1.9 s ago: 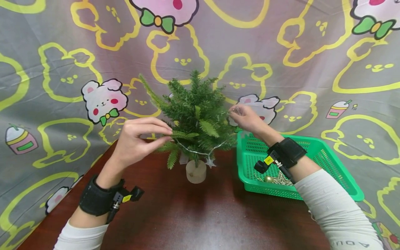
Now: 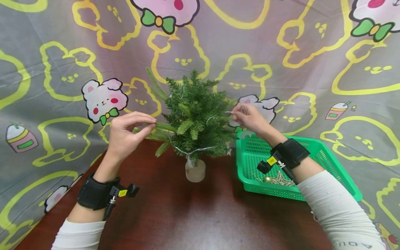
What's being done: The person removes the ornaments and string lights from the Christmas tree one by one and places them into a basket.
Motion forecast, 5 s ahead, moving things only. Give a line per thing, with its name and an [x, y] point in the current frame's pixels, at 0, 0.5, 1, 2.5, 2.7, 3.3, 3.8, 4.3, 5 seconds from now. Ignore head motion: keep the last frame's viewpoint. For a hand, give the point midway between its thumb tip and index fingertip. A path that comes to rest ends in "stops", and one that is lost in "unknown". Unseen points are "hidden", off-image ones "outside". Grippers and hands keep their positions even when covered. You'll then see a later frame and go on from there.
star string lights: [229, 113] [231, 113] [233, 112] [239, 112] [239, 112] [238, 113] [237, 114] stops
left hand: [154, 124] [152, 121] [151, 118] [151, 109] [151, 109] [140, 103] [157, 119] [153, 114] [148, 109]
right hand: [234, 113] [233, 113] [234, 111] [244, 110] [245, 112] [244, 111] [243, 115] [239, 116] [239, 113]

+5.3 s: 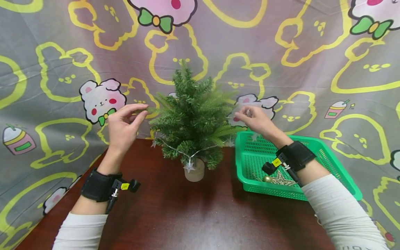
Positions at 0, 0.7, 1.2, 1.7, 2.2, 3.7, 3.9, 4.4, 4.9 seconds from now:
star string lights: [234, 114] [238, 109] [241, 107] [241, 106] [238, 110] [236, 110] [235, 111] [234, 117] [235, 117]
left hand: [146, 108] [146, 106] [147, 105] [148, 102] [148, 101] [162, 110] [160, 109] [156, 107] [155, 106]
right hand: [238, 117] [241, 111] [245, 107] [248, 105] [242, 106] [238, 109] [241, 111] [236, 115] [237, 115]

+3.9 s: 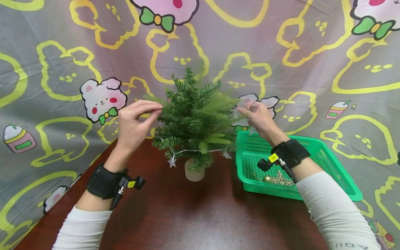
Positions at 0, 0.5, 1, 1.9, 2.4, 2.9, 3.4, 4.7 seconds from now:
left hand: [161, 108] [158, 106] [156, 105] [155, 102] [155, 100] [154, 98] [151, 98] [174, 112]
right hand: [242, 111] [237, 115] [238, 115] [235, 113] [235, 116] [235, 120] [233, 117] [235, 114]

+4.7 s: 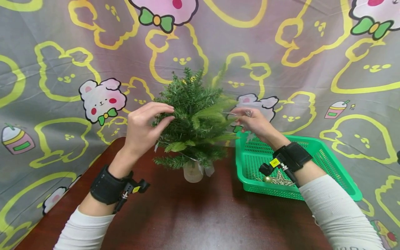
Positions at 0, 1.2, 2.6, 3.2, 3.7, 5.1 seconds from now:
left hand: [174, 113] [162, 106] [160, 105] [157, 103] [157, 101] [176, 121]

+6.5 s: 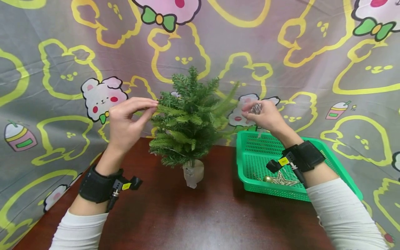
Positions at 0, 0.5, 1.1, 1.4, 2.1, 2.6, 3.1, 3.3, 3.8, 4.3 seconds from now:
star string lights: [246, 112] [247, 114] [244, 118] [244, 119] stops
left hand: [156, 106] [153, 103] [149, 99] [148, 99] [144, 94] [156, 107] [169, 118] [166, 116] [159, 109] [155, 106]
right hand: [243, 112] [244, 115] [239, 123] [241, 123] [240, 121] [240, 122] [238, 123] [239, 124] [237, 119] [240, 119]

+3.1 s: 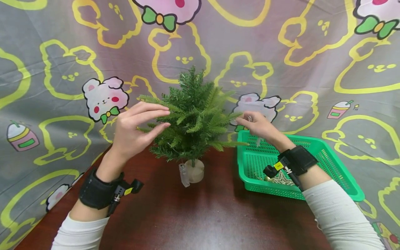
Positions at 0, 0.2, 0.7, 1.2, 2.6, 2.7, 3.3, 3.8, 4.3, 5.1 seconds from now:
left hand: [169, 117] [166, 115] [159, 108] [155, 106] [152, 103] [152, 102] [148, 99] [146, 105] [160, 117] [154, 116]

